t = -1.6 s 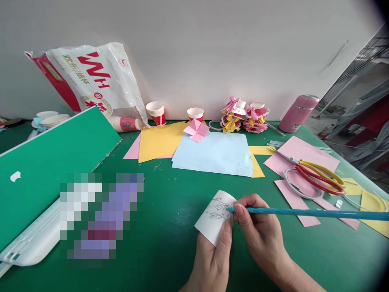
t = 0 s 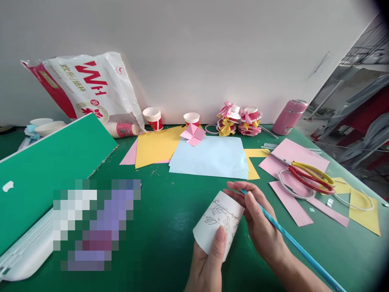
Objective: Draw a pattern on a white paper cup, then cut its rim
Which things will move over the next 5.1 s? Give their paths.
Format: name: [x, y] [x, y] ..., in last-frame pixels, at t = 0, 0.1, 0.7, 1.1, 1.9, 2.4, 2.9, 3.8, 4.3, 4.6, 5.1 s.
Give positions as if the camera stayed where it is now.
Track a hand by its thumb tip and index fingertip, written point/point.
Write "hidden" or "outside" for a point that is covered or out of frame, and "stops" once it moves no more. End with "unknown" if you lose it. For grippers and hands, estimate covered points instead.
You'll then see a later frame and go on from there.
white paper cup with drawn pattern: [219, 225] [220, 225] [215, 217] [215, 218] [214, 219] [215, 221] [215, 223] [214, 218] [213, 218] [214, 219] [214, 221]
long blue pen: [284, 234] [285, 234] [309, 214] [297, 215] [293, 215] [292, 214] [292, 214] [291, 234] stops
left hand: [214, 230]/[216, 219] [215, 225]/[217, 214] [205, 202]/[210, 197] [205, 203]/[213, 200] [204, 203]/[215, 202] [208, 205]/[218, 201] [211, 207]/[217, 203] [205, 203]/[213, 199] [204, 202]/[212, 199] [205, 203]/[214, 200] [210, 206]/[218, 201]
right hand: [246, 195]/[237, 188] [243, 196]/[234, 190] [258, 186]/[245, 181] [235, 204]/[233, 210] [232, 207]/[232, 215] [230, 209]/[229, 214] [229, 209]/[229, 215] [237, 207]/[233, 212] [233, 209]/[235, 219] stops

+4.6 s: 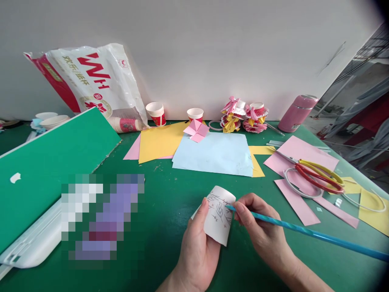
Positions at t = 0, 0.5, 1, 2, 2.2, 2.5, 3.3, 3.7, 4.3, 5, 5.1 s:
long blue pen: [298, 230] [299, 230] [300, 231] [300, 233] [299, 232] [299, 232] [299, 231] [299, 230] [316, 219] [287, 238] [287, 238]
left hand: [208, 199]/[218, 196] [214, 202]/[222, 197] [218, 207]/[220, 202] [228, 213]/[227, 205] [230, 215]/[226, 206] [231, 219]/[226, 205] [236, 223]/[230, 208] [237, 224]/[230, 209] [208, 207]/[209, 202] [205, 197]/[214, 189] [207, 198]/[216, 189]
right hand: [237, 206]/[238, 217] [236, 205]/[238, 216] [236, 206]/[238, 217] [239, 207]/[240, 217] [238, 207]/[241, 218] [239, 207]/[241, 217] [239, 206]/[240, 217] [238, 206]/[240, 217] [270, 182]/[262, 182] [247, 190]/[243, 178] [244, 190]/[239, 178]

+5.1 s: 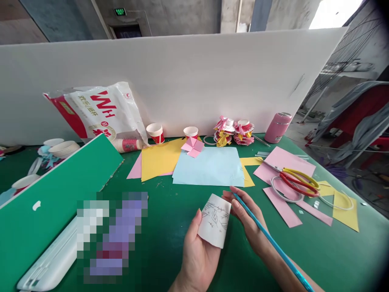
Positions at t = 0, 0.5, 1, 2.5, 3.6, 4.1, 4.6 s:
white paper cup with drawn pattern: [215, 221] [209, 217] [207, 212] stops
long blue pen: [269, 238] [271, 227] [285, 216] [264, 208] [265, 208] [271, 212] [270, 209]
left hand: [205, 210]/[213, 201] [224, 231]/[215, 212] [208, 210]/[211, 203] [209, 218]/[215, 212] [209, 214]/[217, 213] stops
right hand: [235, 201]/[231, 191] [240, 193]/[237, 183] [244, 200]/[233, 197] [230, 207]/[224, 209] [232, 209]/[224, 212] [225, 213]/[223, 216] [222, 213]/[223, 218]

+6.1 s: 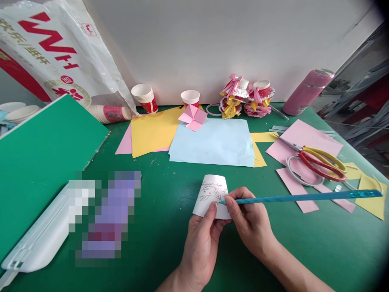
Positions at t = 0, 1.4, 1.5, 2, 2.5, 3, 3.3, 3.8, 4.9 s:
long blue pen: [295, 198] [295, 201] [295, 202] [298, 194] [297, 197] [302, 206] [302, 207] [301, 202] [305, 198]
left hand: [212, 202]/[218, 192] [212, 203]/[221, 194] [212, 203]/[220, 193] [210, 199]/[220, 190] [220, 205]/[224, 196] [220, 207]/[226, 198] [220, 207]/[226, 199] [219, 207]/[224, 196] [217, 204]/[222, 193]

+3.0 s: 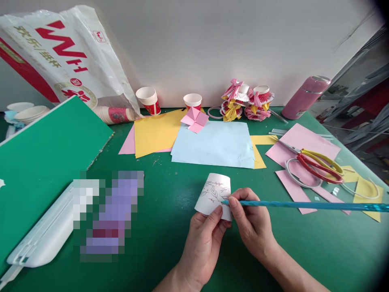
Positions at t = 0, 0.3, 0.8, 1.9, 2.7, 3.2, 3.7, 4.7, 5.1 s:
white paper cup with drawn pattern: [215, 195] [213, 196] [214, 196] [213, 195] [226, 205] [213, 198] stops
long blue pen: [299, 204] [299, 206] [299, 201] [302, 197] [284, 238] [324, 204] [304, 206] [299, 208] [299, 207]
left hand: [221, 205]/[226, 197] [220, 205]/[226, 199] [220, 205]/[225, 195] [218, 203]/[223, 193] [229, 218]/[231, 198] [217, 205]/[219, 205] [224, 212]/[229, 211] [224, 210]/[231, 207] [223, 208]/[230, 205]
right hand: [230, 200]/[231, 206] [229, 202]/[231, 208] [230, 199]/[231, 205] [232, 198]/[234, 208] [242, 188]/[238, 180] [264, 178]/[249, 174] [239, 201]/[234, 203] [227, 206]/[228, 209] [226, 205]/[228, 211]

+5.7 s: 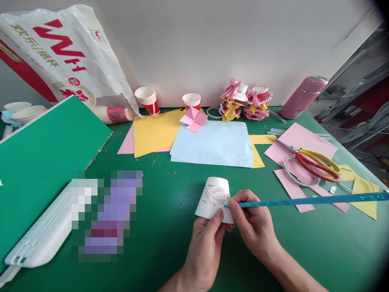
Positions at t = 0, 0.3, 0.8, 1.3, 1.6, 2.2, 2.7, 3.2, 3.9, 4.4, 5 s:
white paper cup with drawn pattern: [215, 199] [214, 199] [214, 199] [214, 199] [214, 200] [214, 200] [215, 200] [225, 203] [218, 200] stops
long blue pen: [301, 201] [295, 202] [296, 199] [302, 197] [296, 200] [293, 200] [303, 196] [298, 236] [323, 229] [304, 209] [298, 204]
left hand: [223, 208]/[227, 203] [221, 206]/[227, 202] [223, 208]/[227, 201] [222, 208]/[226, 201] [222, 207]/[226, 201] [223, 208]/[226, 197] [221, 208]/[225, 200] [217, 205]/[220, 198] [223, 208]/[229, 208] [224, 209]/[232, 208] [224, 207]/[230, 202]
right hand: [231, 203]/[234, 211] [226, 204]/[228, 210] [227, 203]/[230, 209] [230, 201]/[233, 209] [226, 203]/[229, 211] [225, 203]/[227, 209] [231, 200]/[234, 209] [264, 181]/[257, 176] [268, 178]/[257, 169] [235, 202]/[235, 205] [228, 202]/[231, 208]

